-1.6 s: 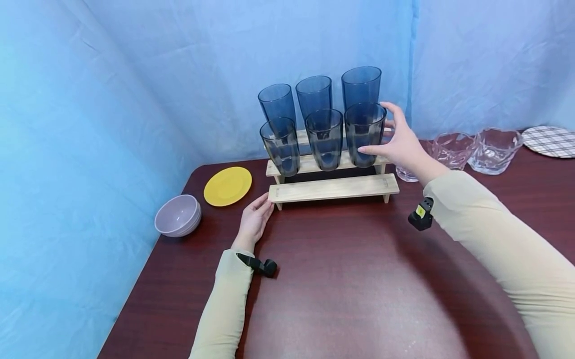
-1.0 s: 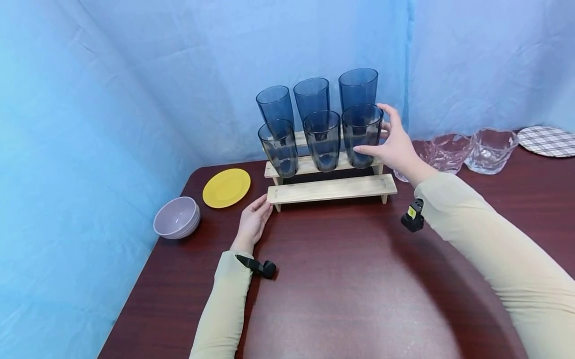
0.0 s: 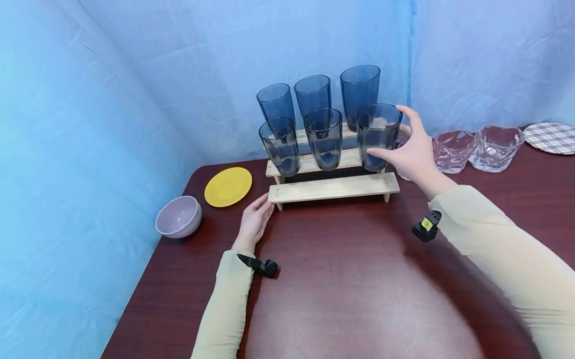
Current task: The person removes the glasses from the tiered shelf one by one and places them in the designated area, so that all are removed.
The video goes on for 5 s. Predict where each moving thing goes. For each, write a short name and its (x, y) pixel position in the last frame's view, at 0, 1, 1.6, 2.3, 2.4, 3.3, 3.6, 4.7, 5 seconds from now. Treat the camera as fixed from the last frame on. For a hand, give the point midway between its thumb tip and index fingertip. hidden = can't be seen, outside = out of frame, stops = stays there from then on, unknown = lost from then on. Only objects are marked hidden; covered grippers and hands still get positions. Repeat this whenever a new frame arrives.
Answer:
large smoky gray glass: (378, 137) (443, 149) (484, 158) (515, 169) (516, 168) (527, 160) stops
right hand: (385, 127) (457, 147) (498, 150) (529, 162) unknown

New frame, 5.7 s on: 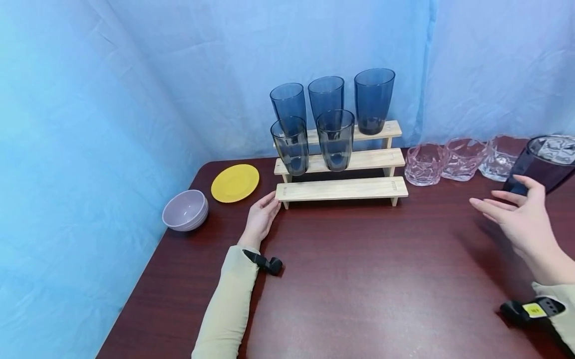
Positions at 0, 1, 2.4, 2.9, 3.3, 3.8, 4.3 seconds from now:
right hand: (496, 186) (404, 142) (347, 131) (345, 131) stops

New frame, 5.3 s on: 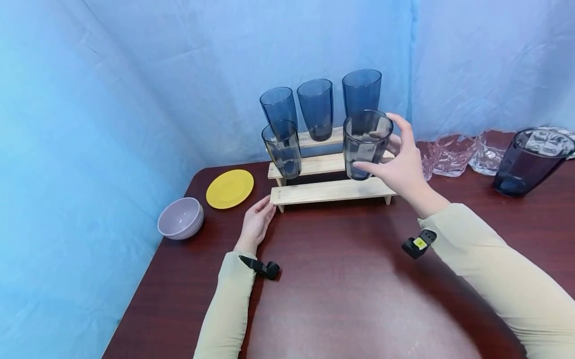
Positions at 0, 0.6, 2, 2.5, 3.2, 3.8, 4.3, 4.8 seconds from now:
smoky gray glass: (366, 145) (399, 162) (465, 177) (470, 180) (474, 176) stops
right hand: (374, 139) (408, 158) (473, 165) (478, 168) (482, 166) (486, 165) stops

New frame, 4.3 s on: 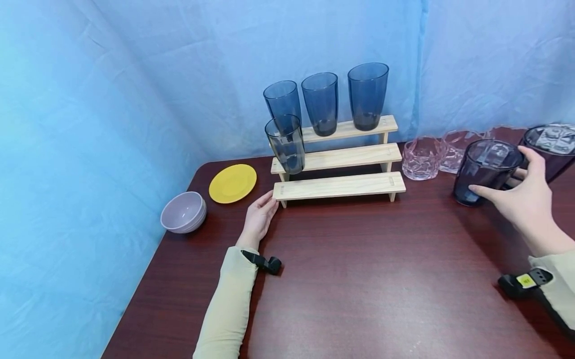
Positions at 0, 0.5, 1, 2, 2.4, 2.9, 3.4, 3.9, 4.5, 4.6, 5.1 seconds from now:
right hand: (498, 166) (498, 165) (501, 160) (504, 159) (490, 167) (447, 169) (392, 161) (344, 149) (305, 137) (303, 136) (296, 140)

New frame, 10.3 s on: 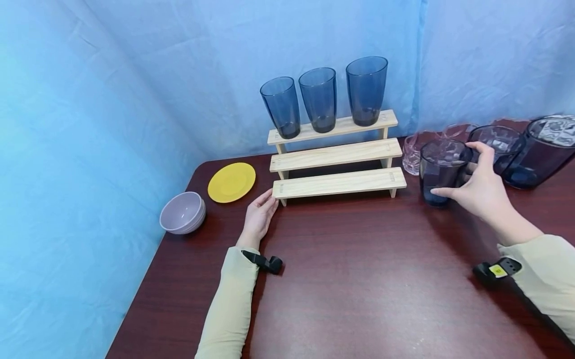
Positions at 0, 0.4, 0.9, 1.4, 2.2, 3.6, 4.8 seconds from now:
smoky gray glass: (443, 173) (443, 173) (440, 169) (439, 163) (439, 162) (431, 172) (431, 172)
right hand: (453, 166) (457, 163) (459, 160) (456, 157) (457, 155) (431, 143) (382, 75)

